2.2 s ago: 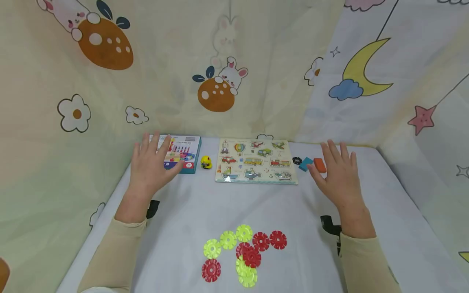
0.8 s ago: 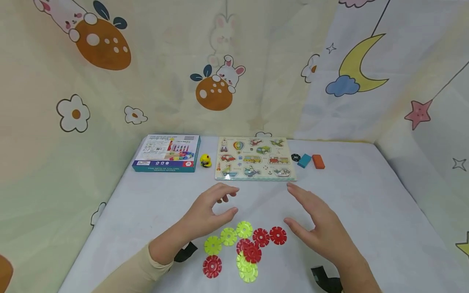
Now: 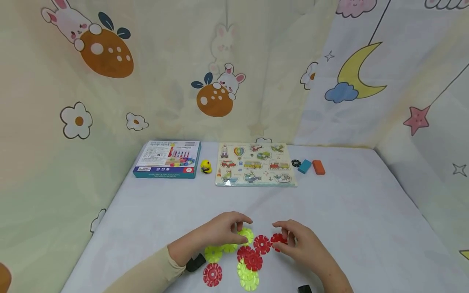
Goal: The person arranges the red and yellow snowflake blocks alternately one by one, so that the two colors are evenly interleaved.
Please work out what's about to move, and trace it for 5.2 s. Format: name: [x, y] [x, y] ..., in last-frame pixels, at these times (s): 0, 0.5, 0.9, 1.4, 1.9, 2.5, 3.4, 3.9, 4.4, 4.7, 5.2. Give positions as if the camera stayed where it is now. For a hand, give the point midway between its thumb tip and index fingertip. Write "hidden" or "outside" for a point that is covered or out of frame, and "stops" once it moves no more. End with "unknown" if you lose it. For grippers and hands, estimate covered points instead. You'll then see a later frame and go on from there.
yellow snowflake block: [247, 236] [246, 235] [243, 237] [242, 238] [245, 239] [245, 239] [242, 223] [225, 204] [194, 191] [179, 190] [174, 193]
left hand: [252, 235] [249, 240] [247, 241] [245, 244] [250, 244] [250, 244] [246, 227] [228, 207] [197, 195] [182, 192] [175, 195]
right hand: [274, 237] [278, 241] [277, 246] [278, 248] [275, 245] [273, 252] [274, 251] [276, 238] [276, 240] [276, 244] [277, 246]

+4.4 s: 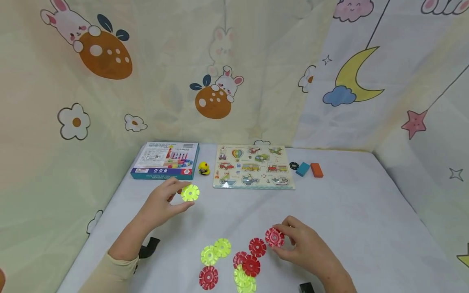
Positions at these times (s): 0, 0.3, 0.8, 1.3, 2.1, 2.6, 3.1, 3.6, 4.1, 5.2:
yellow snowflake block: [191, 193] [176, 192] [171, 195] [169, 201] stops
red snowflake block: [274, 238] [275, 242] [276, 244] [275, 244] [275, 244] [273, 222] [252, 195] [216, 181] [190, 196] [187, 203]
left hand: [193, 197] [179, 194] [172, 196] [170, 203] [173, 204] [174, 205] [173, 205] [173, 205] [174, 205] [176, 202]
right hand: [272, 243] [273, 246] [274, 249] [274, 250] [274, 249] [271, 226] [252, 198] [216, 184] [190, 199] [189, 205]

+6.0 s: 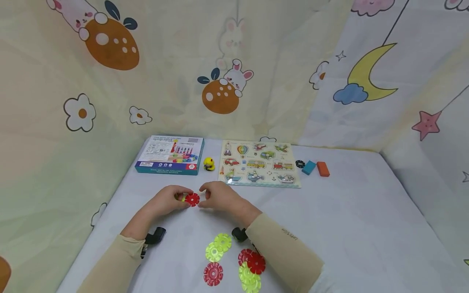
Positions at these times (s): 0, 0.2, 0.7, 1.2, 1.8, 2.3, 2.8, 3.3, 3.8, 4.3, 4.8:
yellow snowflake block: [223, 243] [223, 243] [223, 243] [223, 237] [237, 224] [234, 198] [213, 193] [207, 199] stops
left hand: [192, 200] [192, 200] [194, 201] [193, 201] [194, 201] [194, 201] [194, 200] [195, 200] [194, 201] [195, 201] [206, 201]
right hand: [200, 200] [209, 204] [225, 241] [227, 242] [237, 224] [236, 198] [214, 194] [209, 201] stops

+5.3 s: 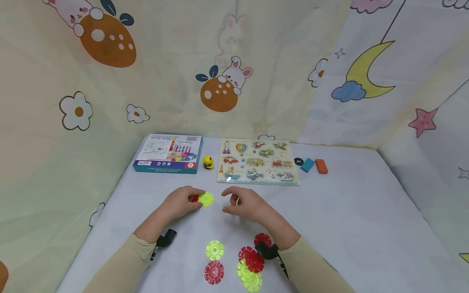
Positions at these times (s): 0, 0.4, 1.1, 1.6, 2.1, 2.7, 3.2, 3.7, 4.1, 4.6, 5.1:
red snowflake block: [262, 241] [262, 241] [263, 241] [263, 230] [254, 198] [228, 194] [221, 200] stops
left hand: [205, 200] [205, 200] [205, 200] [205, 200] [205, 201] [205, 201] [205, 200] [205, 201] [219, 202] stops
right hand: [223, 205] [248, 236] [263, 245] [263, 229] [256, 199] [228, 193] [224, 200] [225, 202] [224, 202] [228, 206] [217, 250]

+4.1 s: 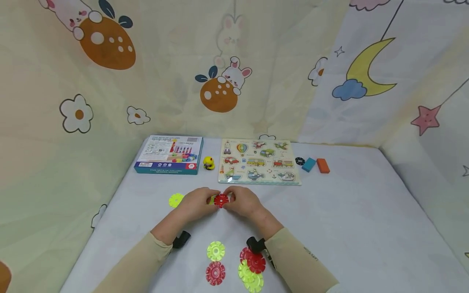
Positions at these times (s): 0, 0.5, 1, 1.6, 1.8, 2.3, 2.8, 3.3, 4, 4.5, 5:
yellow snowflake block: [216, 251] [216, 251] [216, 251] [216, 251] [217, 252] [220, 239] [241, 201] [239, 202] stops
left hand: [220, 202] [223, 203] [223, 203] [223, 203] [223, 203] [224, 203] [224, 203] [224, 203] [224, 203] [238, 204] [238, 204]
right hand: [225, 202] [229, 206] [217, 251] [217, 256] [219, 256] [218, 243] [239, 203] [238, 203] [242, 204] [243, 203] [242, 208]

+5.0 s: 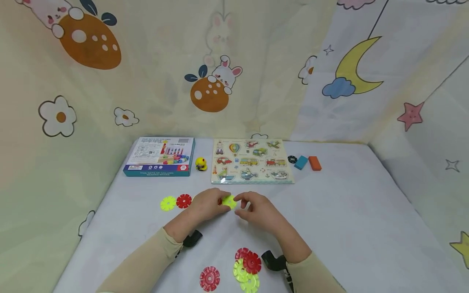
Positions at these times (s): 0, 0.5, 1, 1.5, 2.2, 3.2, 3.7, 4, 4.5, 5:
red snowflake block: [210, 278] [210, 280] [215, 274] [222, 269] [241, 197] [246, 200] stops
left hand: [232, 204] [232, 204] [232, 204] [232, 204] [233, 205] [233, 203] [239, 202] [248, 204] stops
right hand: [236, 209] [208, 287] [211, 283] [217, 271] [243, 196] [251, 202] [250, 202] [251, 202] [248, 227] [242, 270]

